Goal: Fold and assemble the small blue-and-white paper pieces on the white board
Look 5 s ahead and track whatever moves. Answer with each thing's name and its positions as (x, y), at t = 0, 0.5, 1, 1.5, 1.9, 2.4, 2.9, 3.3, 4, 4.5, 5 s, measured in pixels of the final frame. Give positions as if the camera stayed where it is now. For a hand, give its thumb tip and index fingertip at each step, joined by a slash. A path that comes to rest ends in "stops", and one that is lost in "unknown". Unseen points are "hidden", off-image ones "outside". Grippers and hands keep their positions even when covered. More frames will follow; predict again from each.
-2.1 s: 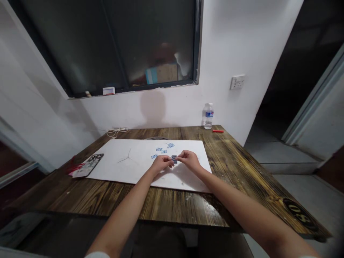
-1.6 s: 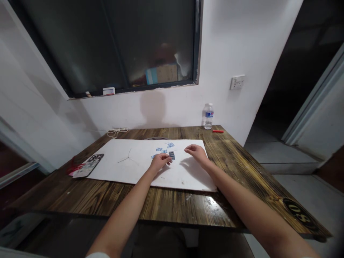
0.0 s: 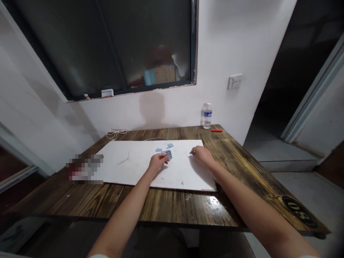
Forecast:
stack of blue-and-white paper pieces: (168, 154) (171, 156) (173, 159) (173, 159) (173, 158) (171, 156) (171, 156) (172, 156) (171, 157) stops
blue-and-white paper piece: (192, 153) (176, 157) (174, 158) (173, 157) hidden hidden hidden hidden hidden hidden hidden
blue-and-white paper piece: hidden hidden hidden hidden hidden hidden hidden hidden hidden (188, 153) (176, 156)
left hand: (171, 156)/(168, 158) (173, 158)/(170, 161) (175, 162)/(172, 164) (175, 162)/(172, 165) (174, 160)/(172, 162) (173, 158)/(170, 161) (173, 158)/(170, 161) (173, 158)/(170, 161) (173, 158)/(170, 161) (173, 158)/(170, 161) (175, 160)/(172, 163)
right hand: (194, 153)/(192, 154) (177, 158)/(176, 155) (175, 161)/(173, 155) (174, 161)/(174, 157) (173, 160)/(174, 156) (193, 160)/(194, 153) (198, 164)/(199, 160) (198, 164)/(199, 161) (199, 163)/(199, 159) (187, 156)/(190, 153) (179, 157)/(176, 157)

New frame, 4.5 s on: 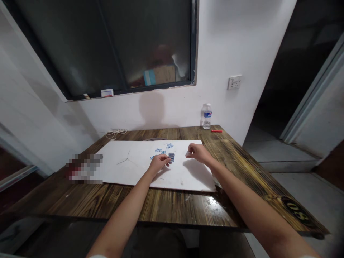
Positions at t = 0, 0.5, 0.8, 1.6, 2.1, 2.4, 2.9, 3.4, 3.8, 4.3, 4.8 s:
stack of blue-and-white paper pieces: (171, 157) (172, 159) (172, 159) (171, 157) (169, 155) (166, 153) stops
blue-and-white paper piece: (188, 153) (176, 156) (173, 157) hidden hidden hidden hidden hidden hidden hidden hidden
left hand: (173, 159)/(170, 161) (174, 161)/(171, 163) (174, 160)/(171, 164) (172, 158)/(171, 162) (169, 155)/(168, 159) (167, 154)/(166, 157) stops
right hand: (187, 156)/(189, 153) (178, 157)/(176, 158) (174, 162)/(173, 163) (174, 161)/(171, 159) (176, 158)/(172, 153) (182, 157)/(179, 151) (183, 160)/(180, 159) (182, 160)/(180, 159) (186, 159)/(185, 160) (189, 160)/(186, 159) (189, 160)/(188, 161)

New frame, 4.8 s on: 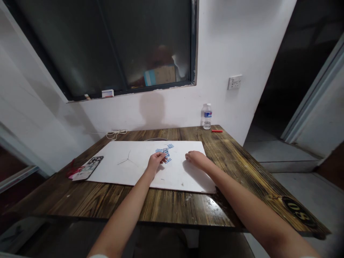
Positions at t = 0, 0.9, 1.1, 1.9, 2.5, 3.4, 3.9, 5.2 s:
stack of blue-and-white paper pieces: (166, 153) (169, 156) (170, 156) (174, 160) (167, 153) (162, 151) stops
blue-and-white paper piece: (187, 156) (178, 155) (175, 158) (174, 159) hidden hidden hidden hidden
left hand: (167, 153)/(165, 156) (170, 156)/(168, 159) (171, 157)/(169, 160) (175, 162)/(172, 165) (168, 153)/(166, 157) (162, 151)/(162, 154) stops
right hand: (190, 160)/(188, 161) (179, 157)/(177, 158) (176, 158)/(175, 154) (173, 160)/(178, 161) (175, 156)/(177, 157) (171, 177)/(168, 165) (172, 175)/(169, 165) (177, 167)/(176, 168)

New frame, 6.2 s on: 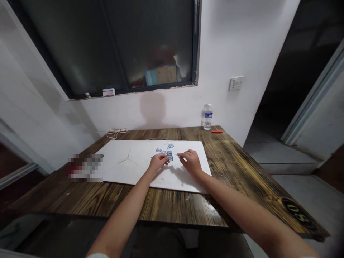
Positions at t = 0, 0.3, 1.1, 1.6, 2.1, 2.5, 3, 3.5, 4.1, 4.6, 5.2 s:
right hand: (180, 156)/(177, 156) (178, 157)/(176, 157) (172, 165)/(171, 153) (173, 164)/(172, 156) (176, 163)/(176, 155) (181, 169)/(179, 161) (179, 169)/(177, 164) (178, 168)/(177, 165) (178, 166)/(176, 168) stops

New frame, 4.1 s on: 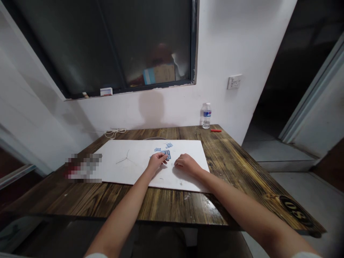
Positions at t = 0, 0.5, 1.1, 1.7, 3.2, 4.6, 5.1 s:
blue-and-white paper piece: (176, 166) hidden hidden (174, 158) hidden hidden hidden
right hand: (177, 166)/(175, 167) (174, 167)/(172, 168) (175, 167)/(173, 167) (174, 163)/(173, 162) (179, 156)/(180, 148) (177, 150)/(178, 152) (175, 155)/(173, 153)

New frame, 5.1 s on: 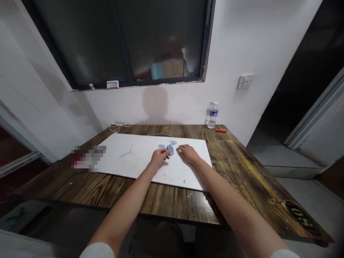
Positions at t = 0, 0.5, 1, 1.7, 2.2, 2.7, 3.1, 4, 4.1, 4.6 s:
right hand: (178, 152)/(176, 150) (178, 152)/(177, 147) (180, 151)/(178, 151) (179, 152)/(177, 150) (179, 152)/(177, 151) (179, 153)/(178, 153) (178, 151)/(178, 151) (180, 148)/(177, 147) (179, 148)/(177, 143) (176, 149)/(177, 149)

